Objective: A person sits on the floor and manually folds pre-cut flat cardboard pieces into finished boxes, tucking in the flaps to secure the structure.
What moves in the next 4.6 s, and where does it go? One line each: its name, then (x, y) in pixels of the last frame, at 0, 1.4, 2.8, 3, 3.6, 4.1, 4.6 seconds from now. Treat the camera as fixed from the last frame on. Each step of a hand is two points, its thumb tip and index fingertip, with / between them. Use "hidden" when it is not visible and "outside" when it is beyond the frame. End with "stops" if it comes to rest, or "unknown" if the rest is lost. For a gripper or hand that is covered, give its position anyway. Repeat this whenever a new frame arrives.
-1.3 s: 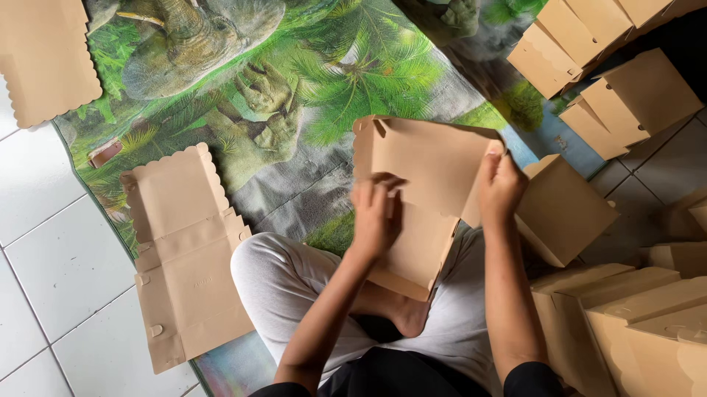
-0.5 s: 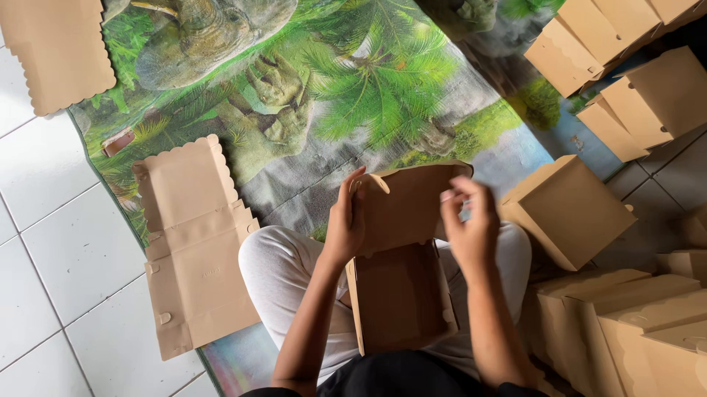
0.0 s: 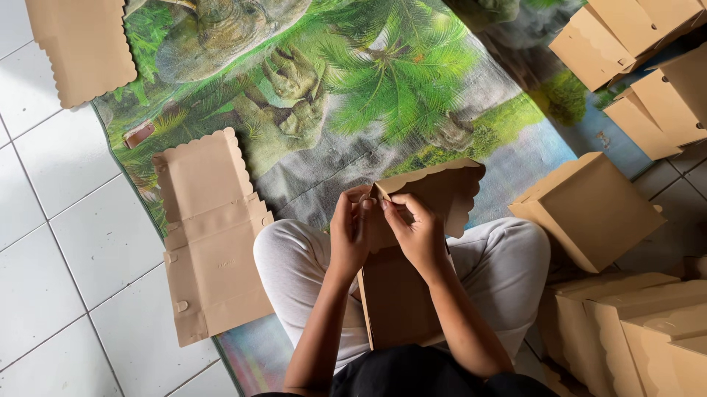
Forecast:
brown cardboard box with scalloped lid: (411, 254) (406, 260) (409, 240) (414, 207) (400, 182) stops
left hand: (367, 202)/(369, 204) (369, 208)/(370, 209) (354, 178)/(360, 148) (362, 147)/(371, 123) (378, 224)/(374, 190) (381, 209)/(364, 213) (384, 206)/(369, 211)
right hand: (380, 201)/(387, 201) (381, 211)/(380, 206) (471, 184)/(517, 151) (486, 151)/(483, 142) (449, 215)/(442, 183) (440, 195)/(451, 193) (444, 200)/(451, 200)

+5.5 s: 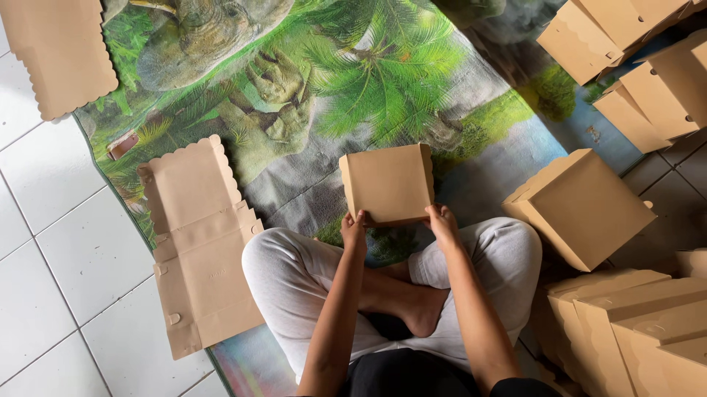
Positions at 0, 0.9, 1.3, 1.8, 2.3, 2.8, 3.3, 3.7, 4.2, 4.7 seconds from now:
brown cardboard box with scalloped lid: (387, 184) (386, 179) (387, 182) (385, 186) (385, 182) (386, 182) (387, 182) (402, 179) (543, 182) (616, 200)
left hand: (363, 205)/(352, 208) (350, 159)/(346, 154) (351, 158)/(347, 155) (352, 200)/(350, 200) (346, 195)/(346, 192) (346, 195)/(348, 189) (347, 195)/(348, 189) (355, 192)/(358, 181) (467, 177)/(473, 162) (539, 180)/(543, 169)
right hand: (425, 205)/(431, 204) (417, 151)/(419, 153) (425, 198)/(424, 202) (424, 202)/(422, 215) (419, 201)/(420, 203) (422, 199)/(423, 199) (421, 198)/(423, 200) (437, 204)/(437, 205) (558, 242)/(564, 236) (603, 262)/(626, 266)

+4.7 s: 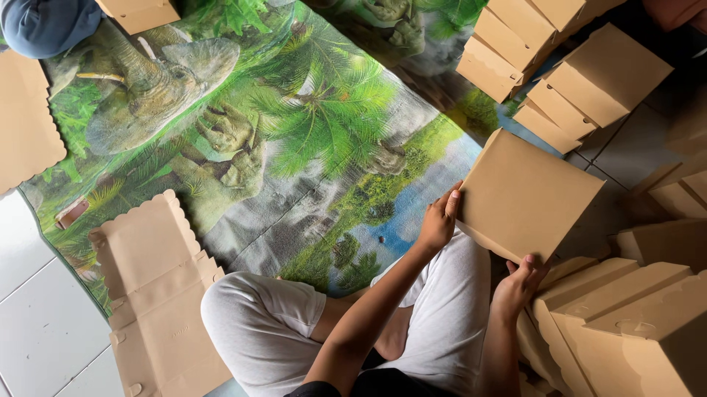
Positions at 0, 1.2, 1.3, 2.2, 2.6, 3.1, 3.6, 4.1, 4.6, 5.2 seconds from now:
brown cardboard box with scalloped lid: (527, 197) (551, 200) (553, 201) (533, 208) (533, 206) (536, 205) stops
left hand: (460, 190)/(464, 179) (502, 198)/(497, 183) (504, 195)/(498, 181) (496, 203)/(482, 193) (494, 202)/(479, 193) (495, 214)/(458, 196) (432, 226)/(410, 214) (335, 236)/(323, 233) (301, 234)/(292, 233) (183, 312)/(168, 300)
right hand: (532, 255)/(553, 256) (559, 248)/(577, 257) (562, 247)/(580, 256) (548, 244)/(557, 262) (550, 247)/(558, 263) (532, 251)/(537, 266) (474, 241)/(493, 252) (396, 223)/(419, 219) (311, 246)/(326, 227) (212, 338)/(198, 321)

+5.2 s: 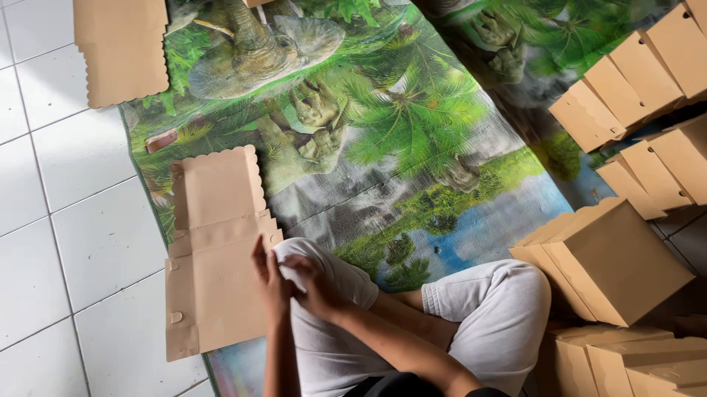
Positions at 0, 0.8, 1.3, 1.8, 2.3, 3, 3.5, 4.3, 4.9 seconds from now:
creased scalloped cardboard box blank: (221, 250) (221, 250) (221, 250) (221, 250) (221, 250) (221, 250) (221, 250) (222, 245) (207, 231)
left hand: (270, 254)/(259, 239) (243, 314)/(234, 310) (257, 319)/(244, 313) (260, 326)/(245, 318) (262, 330)/(247, 318) (265, 339)/(244, 316) (263, 333)/(243, 311) (255, 332)/(242, 309) (217, 316)/(216, 294)
right hand: (289, 286)/(284, 266) (258, 336)/(249, 315) (259, 338)/(253, 313) (265, 345)/(256, 317) (266, 340)/(257, 313) (261, 319)/(251, 309) (263, 320)/(253, 309) (263, 320)/(254, 309) (233, 294)/(229, 295)

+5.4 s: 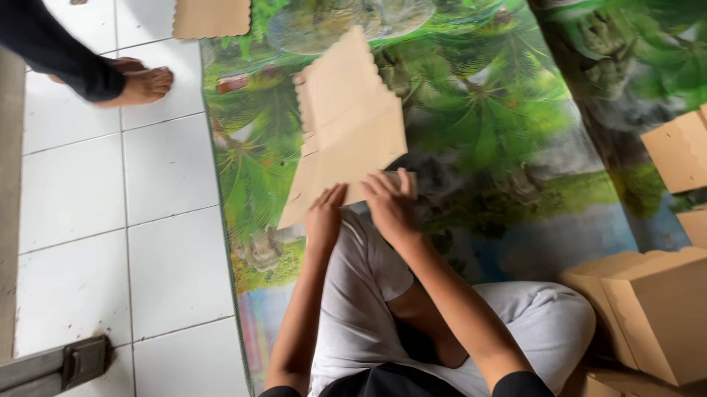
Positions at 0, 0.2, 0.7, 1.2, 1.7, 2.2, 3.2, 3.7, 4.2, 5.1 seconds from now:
creased scalloped cardboard box blank: (347, 132) (427, 144) (458, 173) (463, 172) (465, 170) (464, 169) (472, 191) (466, 186) (458, 180) (455, 178)
left hand: (333, 203)/(346, 185) (402, 207)/(416, 194) (426, 237)/(424, 236) (427, 239)/(427, 205) (396, 223)/(397, 190) (408, 222)/(408, 193) (411, 212)/(411, 204) (434, 176)/(413, 149) (423, 198)/(394, 183) (437, 219)/(404, 181)
right hand: (371, 196)/(362, 187) (445, 217)/(437, 201) (456, 248)/(449, 245) (461, 229)/(461, 224) (461, 247)/(482, 230) (434, 234)/(456, 211) (520, 269)/(527, 263) (507, 220)/(520, 218) (471, 219)/(517, 201) (441, 216)/(477, 201)

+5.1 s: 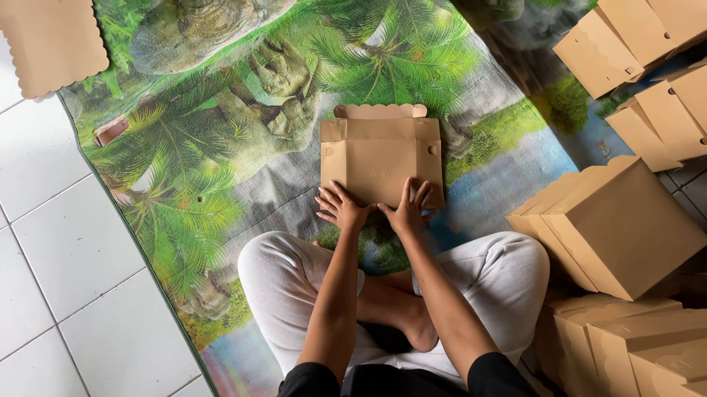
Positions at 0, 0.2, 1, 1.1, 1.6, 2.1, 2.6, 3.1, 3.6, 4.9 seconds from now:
creased scalloped cardboard box blank: (381, 160) (382, 159) (381, 160) (381, 161) (381, 157) (382, 160) (389, 165) (390, 169) (392, 180) (391, 163)
left hand: (376, 208)/(330, 180) (376, 208)/(330, 179) (348, 208)/(305, 177) (353, 209)/(307, 176) (379, 208)/(332, 175) (355, 211)/(318, 183) (326, 198)/(324, 184) (329, 183)/(331, 183) (350, 202)/(341, 172) (388, 198)/(363, 175)
right hand: (378, 204)/(410, 177) (378, 203)/(408, 175) (416, 205)/(443, 177) (416, 205)/(449, 176) (380, 204)/(416, 165) (420, 207)/(456, 175) (445, 194)/(449, 184) (465, 188)/(461, 184) (428, 203)/(432, 181) (391, 196)/(412, 173)

